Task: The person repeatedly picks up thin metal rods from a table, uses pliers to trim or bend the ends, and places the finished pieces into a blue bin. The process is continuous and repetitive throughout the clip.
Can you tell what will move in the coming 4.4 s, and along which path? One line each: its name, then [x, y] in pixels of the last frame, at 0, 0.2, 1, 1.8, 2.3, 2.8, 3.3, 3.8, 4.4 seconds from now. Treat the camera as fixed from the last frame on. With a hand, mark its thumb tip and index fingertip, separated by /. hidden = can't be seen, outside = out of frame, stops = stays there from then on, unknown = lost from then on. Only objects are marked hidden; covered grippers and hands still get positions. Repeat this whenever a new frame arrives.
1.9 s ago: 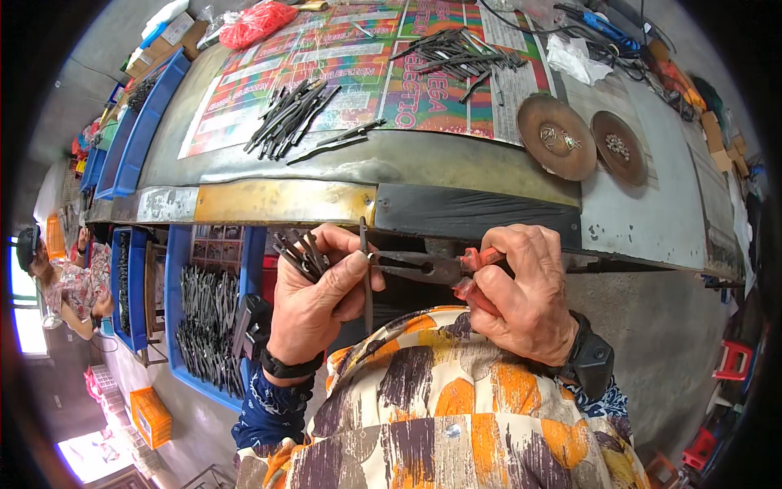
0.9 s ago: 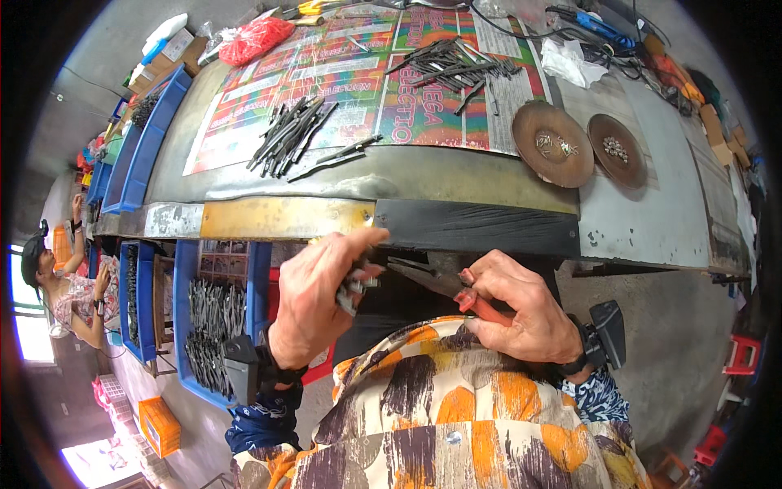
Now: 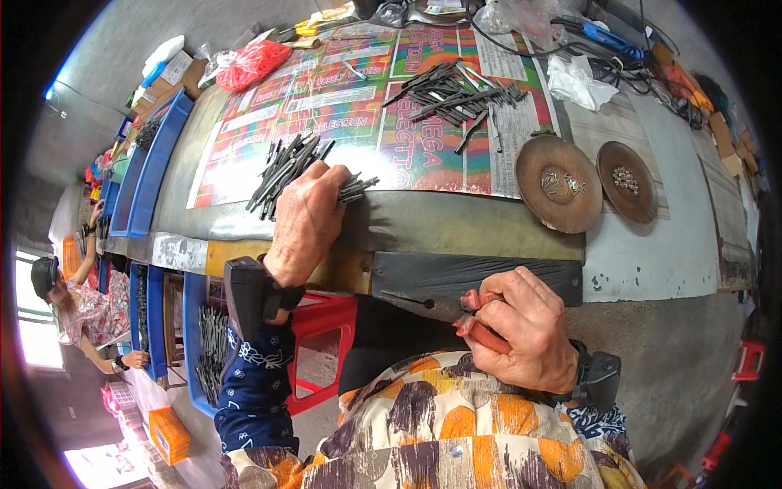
red-handled pliers: [450, 309] [448, 310] [460, 317] [459, 353] [457, 329] [457, 336] [453, 329] [452, 327] [451, 321]
bundle of thin dark rods: [352, 191] [355, 185] [299, 309] [329, 390] [310, 321] [325, 338] [310, 329] [320, 321] [324, 317]
thin dark metal rod: hidden hidden [365, 330] [386, 354] [371, 347] [381, 346] [368, 332] [376, 342] [350, 296]
left hand: [339, 199]/[344, 180] [340, 194]/[342, 177] [357, 309]/[358, 292] [386, 354]/[380, 345] [364, 321]/[368, 310] [386, 342]/[379, 326] [371, 324]/[369, 311] [368, 322]/[370, 311] [364, 311]/[370, 291]
right hand: [473, 332]/[477, 311] [476, 327]/[487, 318] [486, 341]/[489, 320] [485, 379]/[475, 366] [484, 353]/[491, 339] [482, 358]/[484, 343] [478, 356]/[481, 339] [477, 350]/[485, 335] [486, 341]/[491, 332]

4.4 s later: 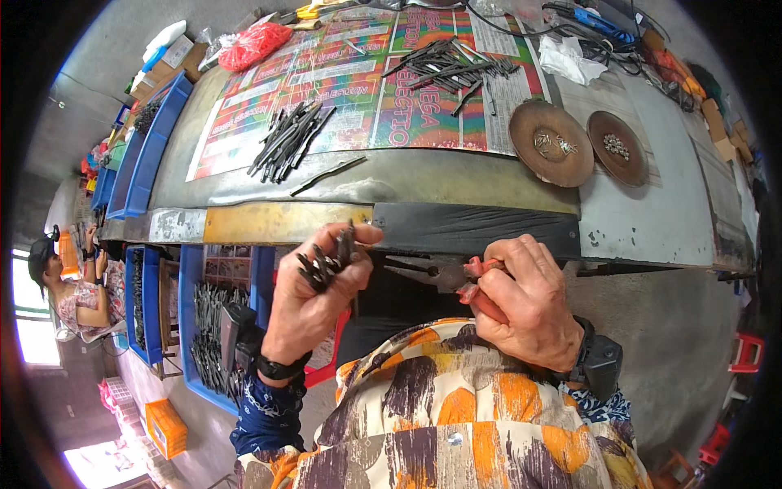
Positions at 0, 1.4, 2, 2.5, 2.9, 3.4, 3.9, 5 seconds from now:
red-handled pliers: [451, 275] [459, 266] [449, 278] [452, 308] [447, 285] [448, 288] [444, 286] [444, 313]
bundle of thin dark rods: [324, 267] [317, 197] [308, 267] [321, 329] [298, 278] [311, 281] [301, 287] [335, 342]
thin dark metal rod: [328, 175] [355, 175] [370, 284] [377, 293] [359, 281] [370, 301] [364, 280] [385, 294]
left hand: [365, 259]/[371, 240] [345, 191]/[341, 184] [360, 264]/[362, 255] [382, 303]/[363, 295] [353, 268]/[354, 264] [367, 285]/[368, 271] [361, 275]/[354, 266] [375, 303]/[376, 290]
right hand: [488, 297]/[492, 284] [484, 283]/[491, 266] [480, 305]/[485, 286] [480, 328]/[473, 308] [477, 313]/[478, 293] [477, 309]/[481, 296] [470, 318]/[470, 297] [475, 345]/[467, 325]

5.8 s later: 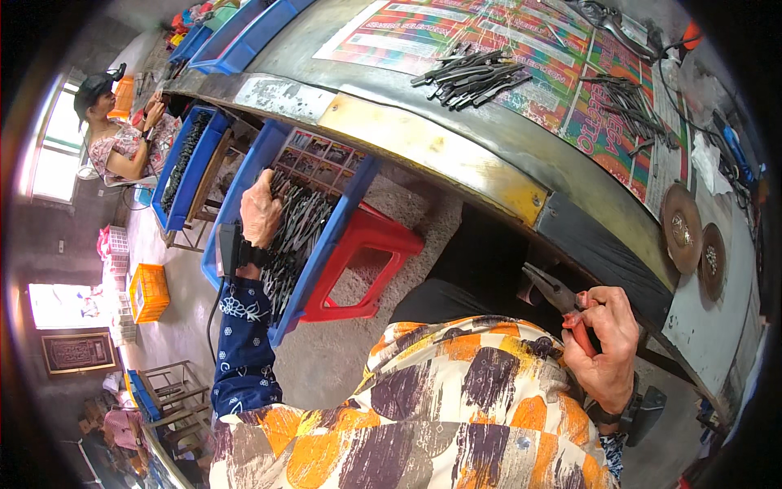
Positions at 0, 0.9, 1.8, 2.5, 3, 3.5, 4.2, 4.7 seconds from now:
red-handled pliers: [563, 298] [555, 296] [581, 294] [597, 275] [581, 286] [571, 301] [569, 300] [560, 309]
thin dark metal rod: hidden hidden hidden [542, 156] [536, 253] [525, 282] stops
small batch of dark rods: hidden hidden [516, 101] [512, 120] stops
left hand: [283, 183]/[275, 175] [423, 101]/[428, 89] [498, 101]/[494, 94] [538, 166]/[540, 157] [533, 231]/[540, 223] [532, 261]/[532, 256] [525, 249]/[526, 246] [523, 281]/[524, 265]
right hand: [569, 331]/[582, 315] [563, 323]/[579, 315] [589, 323]/[605, 315] [602, 308]/[619, 296] [595, 322]/[613, 308] [583, 327]/[595, 320] [575, 333]/[595, 321] [570, 338]/[581, 324]

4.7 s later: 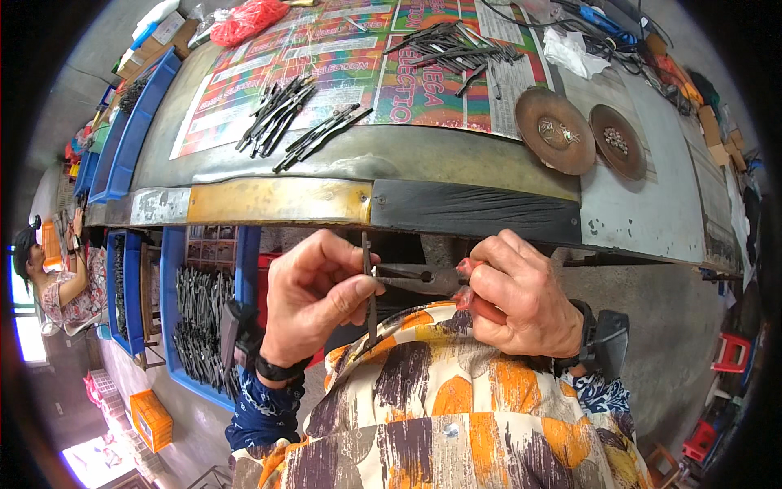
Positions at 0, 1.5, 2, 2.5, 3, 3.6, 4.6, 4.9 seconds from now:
red-handled pliers: [445, 281] [446, 276] [458, 257] [451, 251] [450, 260] [446, 286] [447, 294] [443, 287]
thin dark metal rod: [369, 284] hidden [326, 174] [311, 222] [315, 230] [322, 283] [339, 309] [355, 307]
thin dark metal rod: hidden hidden [368, 171] [363, 245] [368, 262] [374, 257] [386, 273] [386, 267]
small batch of dark rods: [323, 136] [351, 119] [318, 127] stops
left hand: [372, 281]/[364, 266] [342, 128]/[342, 119] [359, 176]/[367, 171] [353, 232]/[358, 228] [357, 247]/[363, 239] [368, 257]/[365, 249] [380, 280]/[381, 272] [355, 272]/[385, 250]
right hand: [473, 302]/[473, 285] [479, 292]/[489, 279] [481, 287]/[490, 271] [489, 281]/[496, 261] [486, 286]/[494, 269] [466, 324]/[468, 298] [478, 317]/[470, 305] [472, 324]/[470, 303]

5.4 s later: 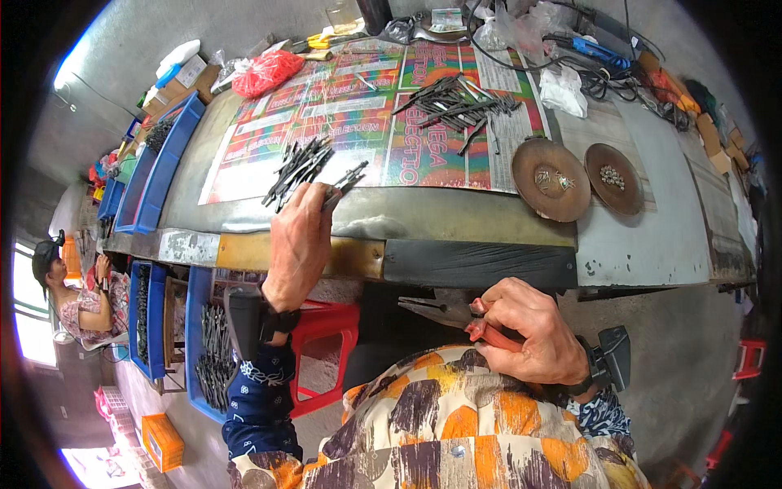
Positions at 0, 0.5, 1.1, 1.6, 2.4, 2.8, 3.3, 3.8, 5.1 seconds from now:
red-handled pliers: [457, 314] [460, 308] [442, 302] [436, 293] [430, 292] [429, 293] [429, 292] [447, 297] [470, 301]
left hand: [327, 206]/[331, 192] [330, 207]/[340, 191] [323, 200]/[325, 198] [310, 195]/[316, 190] [309, 186]/[313, 177] [306, 186]/[307, 175] [306, 187]/[310, 178] [307, 201]/[315, 188] [389, 287]/[397, 277]
right hand: [486, 348]/[485, 328] [487, 347]/[492, 324] [468, 339]/[485, 323] [461, 330]/[476, 314] [456, 331]/[469, 315] [458, 334]/[469, 315] [460, 332]/[471, 313] [465, 336]/[469, 318] [495, 316]/[505, 311]

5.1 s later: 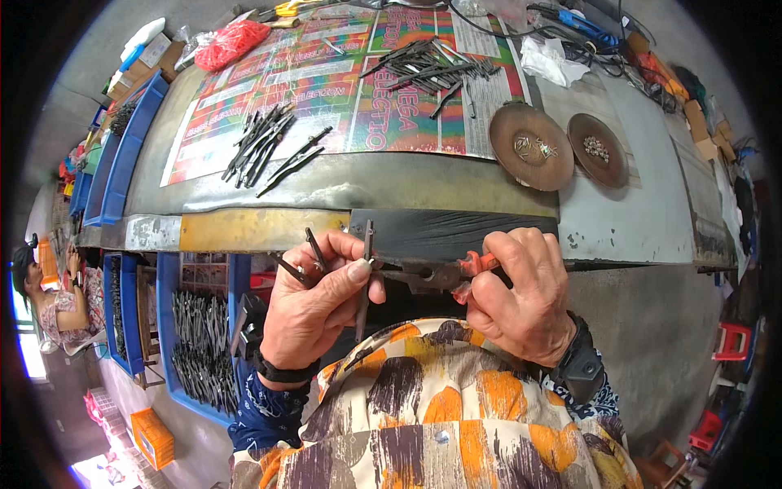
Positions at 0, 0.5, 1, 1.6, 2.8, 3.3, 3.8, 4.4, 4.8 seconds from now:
red-handled pliers: [445, 275] [431, 301] [433, 285] [428, 307] [430, 291] [423, 295] [437, 274] [430, 279] [436, 277]
thin dark metal rod: [291, 270] [305, 336] [288, 285] [310, 348] [292, 281] [298, 305] hidden hidden hidden
thin dark metal rod: [318, 252] [311, 260] [304, 268] hidden [315, 270] [310, 287] hidden hidden hidden
thin dark metal rod: [364, 279] [363, 283] [356, 293] [364, 290] [361, 294] [356, 287] [273, 179] hidden hidden
left hand: [355, 262]/[363, 251] [359, 286]/[357, 278] [344, 274]/[350, 268] [357, 300]/[358, 286] [356, 282]/[357, 275] [359, 290]/[357, 272] [283, 184]/[284, 173] [285, 177]/[292, 154] [311, 192]/[307, 185]
right hand: [472, 291]/[484, 286] [457, 329]/[456, 308] [466, 310]/[469, 292] [460, 338]/[452, 323] [456, 309]/[462, 296] [451, 315]/[453, 298] [460, 295]/[470, 283] [458, 302]/[466, 283] [465, 297]/[469, 280]

